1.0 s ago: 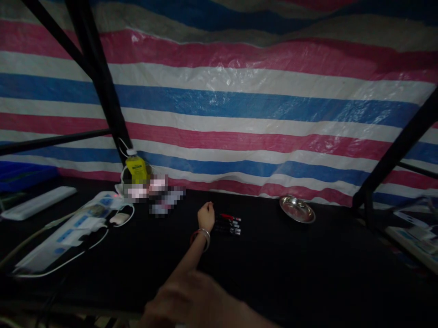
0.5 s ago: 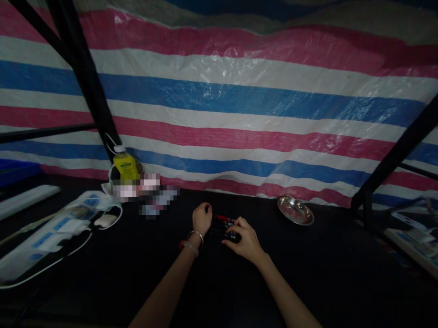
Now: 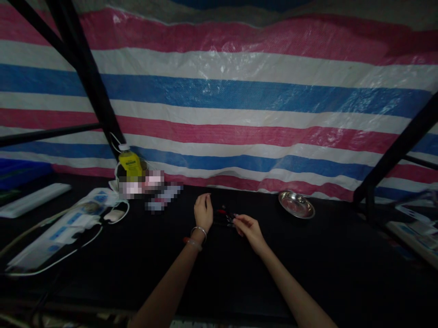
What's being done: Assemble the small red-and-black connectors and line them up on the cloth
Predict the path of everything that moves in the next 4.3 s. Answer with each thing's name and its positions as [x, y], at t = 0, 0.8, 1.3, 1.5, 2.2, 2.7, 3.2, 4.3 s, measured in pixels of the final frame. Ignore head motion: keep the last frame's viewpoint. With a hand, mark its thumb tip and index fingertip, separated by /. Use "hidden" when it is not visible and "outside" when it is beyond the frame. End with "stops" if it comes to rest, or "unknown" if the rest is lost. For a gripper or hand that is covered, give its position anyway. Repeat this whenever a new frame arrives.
black pen: [227, 214] [233, 218] [234, 210] [232, 211] [235, 211] [236, 211] [236, 210] [227, 221]
left hand: [208, 197]/[212, 195] [237, 215]/[236, 201] [235, 214]/[232, 203] [233, 213]/[229, 201] [232, 212]/[235, 207] [237, 214]/[238, 210] [235, 213]/[238, 208] [230, 223]/[232, 220]
right hand: [234, 221]/[234, 221] [241, 217]/[240, 217] [241, 214]/[238, 216] [239, 218]/[235, 215] [247, 212]/[242, 210] [247, 212]/[243, 210] [252, 209]/[250, 208] [250, 215]/[249, 215]

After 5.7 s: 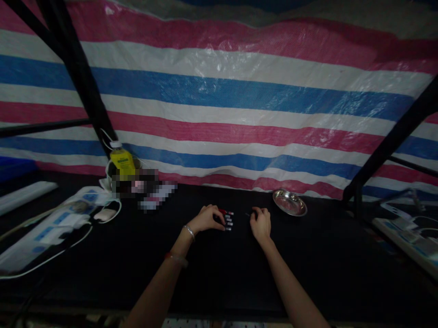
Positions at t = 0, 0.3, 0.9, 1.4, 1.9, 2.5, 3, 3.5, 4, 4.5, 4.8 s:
black pen: [225, 223] [225, 223] [223, 224] [239, 202] [241, 202] [228, 214] [228, 214] [222, 214] [222, 212] [224, 212] [227, 214]
left hand: [226, 229]/[224, 224] [229, 223]/[226, 217] [223, 205]/[221, 203] [212, 196]/[212, 195] [226, 210]/[220, 192] [232, 212]/[230, 208] [234, 218]/[228, 218] [227, 217]/[225, 215] [227, 214]/[228, 212] [225, 213]/[230, 210] [225, 213]/[233, 209]
right hand: [254, 213]/[251, 208] [236, 221]/[233, 220] [231, 226]/[229, 223] [243, 211]/[242, 209] [245, 209]/[244, 208] [236, 216]/[235, 215] [240, 214]/[238, 210] [249, 207]/[249, 205] [249, 215]/[242, 209] [244, 217]/[237, 213] [239, 210]/[232, 213]

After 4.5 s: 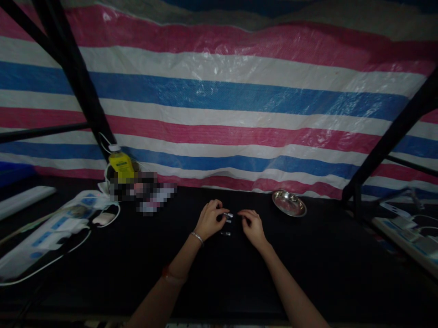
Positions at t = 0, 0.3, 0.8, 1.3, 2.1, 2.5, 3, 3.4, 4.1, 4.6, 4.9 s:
black pen: [224, 214] [227, 215] [223, 215] [222, 220] [222, 224] [219, 226] stops
black pen: [224, 220] [224, 220] [224, 220] [224, 220] [224, 220] [224, 220] [225, 217] [243, 200] [228, 214] [226, 213] [223, 215]
left hand: [224, 215]/[230, 212] [224, 215]/[232, 211] [222, 215]/[226, 214] [222, 222]/[224, 224] [222, 218]/[223, 219] [207, 204]/[211, 208] [206, 204]/[209, 206] [205, 201]/[208, 201] [226, 211]/[224, 194] [225, 208]/[222, 209] [224, 214]/[220, 212]
right hand: [243, 219]/[237, 215] [238, 212]/[232, 215] [239, 216]/[237, 212] [244, 217]/[240, 213] [249, 222]/[239, 216] [234, 223]/[230, 216] [234, 220]/[233, 219] [244, 210]/[245, 209] [238, 216]/[236, 215] [238, 217]/[236, 213] [245, 210]/[244, 207]

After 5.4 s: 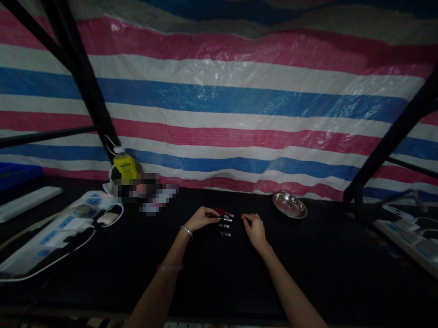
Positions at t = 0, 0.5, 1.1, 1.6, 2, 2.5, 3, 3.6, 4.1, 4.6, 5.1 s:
black pen: [220, 217] [220, 217] [218, 216] [222, 215] [226, 213] [220, 207] [220, 206] [226, 211] [221, 217] stops
left hand: [221, 220]/[221, 218] [220, 221]/[221, 217] [214, 211]/[214, 208] [216, 215]/[215, 213] [222, 213]/[221, 211] [221, 207]/[220, 202] [220, 206]/[221, 202] [223, 211]/[224, 208] [218, 213]/[219, 211] [193, 205]/[190, 203] [187, 203]/[179, 200]
right hand: [244, 217]/[239, 216] [245, 219]/[240, 216] [243, 218]/[240, 215] [236, 222]/[232, 217] [236, 219]/[233, 212] [243, 212]/[241, 210] [244, 210]/[241, 211] [239, 215]/[237, 214] [248, 210]/[247, 207] [242, 217]/[241, 211] [242, 217]/[241, 212]

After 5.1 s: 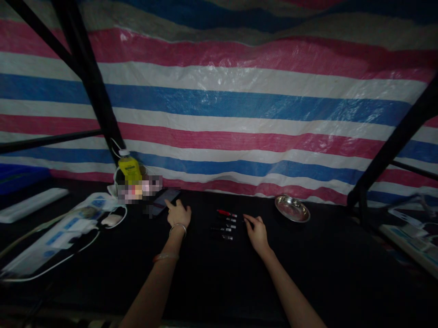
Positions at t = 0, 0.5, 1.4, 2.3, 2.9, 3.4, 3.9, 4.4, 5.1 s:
black pen: [222, 237] [222, 237] [222, 237] [222, 237] [222, 237] [222, 237] [222, 237] [222, 230] [229, 220]
black pen: [220, 229] [220, 229] [220, 229] [220, 229] [220, 229] [220, 229] [222, 226] [223, 224] [229, 218]
black pen: [225, 226] [225, 226] [225, 226] [225, 226] [225, 226] [225, 226] [225, 223] [226, 221] [230, 215]
left hand: [189, 205]/[182, 203] [222, 215]/[226, 209] [223, 212]/[222, 206] [225, 211]/[225, 207] [217, 205]/[215, 203] [217, 211]/[218, 209] [232, 229]/[226, 210] [234, 238]/[230, 212] [236, 219]/[233, 208]
right hand: [245, 221]/[243, 215] [245, 222]/[243, 216] [242, 220]/[242, 211] [239, 222]/[235, 216] [250, 217]/[248, 213] [272, 235]/[278, 224] [240, 235]/[253, 214] [241, 215]/[241, 209] [243, 220]/[237, 211]

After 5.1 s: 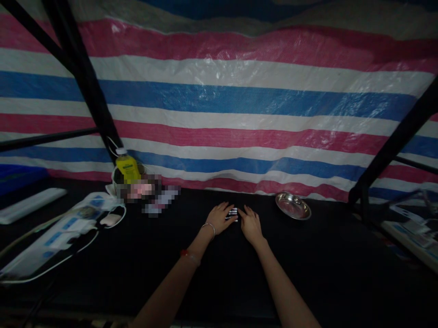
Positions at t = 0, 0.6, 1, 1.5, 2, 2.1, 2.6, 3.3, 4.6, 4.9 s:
left hand: [236, 217]/[234, 206] [237, 215]/[232, 202] [228, 203]/[228, 196] [234, 228]/[226, 202] [232, 227]/[226, 204] [232, 227]/[226, 203] [254, 236]/[255, 223] [249, 232]/[249, 230] [240, 218]/[244, 215] [237, 214]/[240, 211]
right hand: [243, 218]/[238, 209] [241, 219]/[237, 210] [242, 221]/[236, 210] [242, 217]/[245, 207] [243, 216]/[245, 207] [244, 214]/[245, 207] [259, 211]/[255, 209] [250, 216]/[249, 215] [251, 213]/[250, 214] [251, 209]/[248, 207]

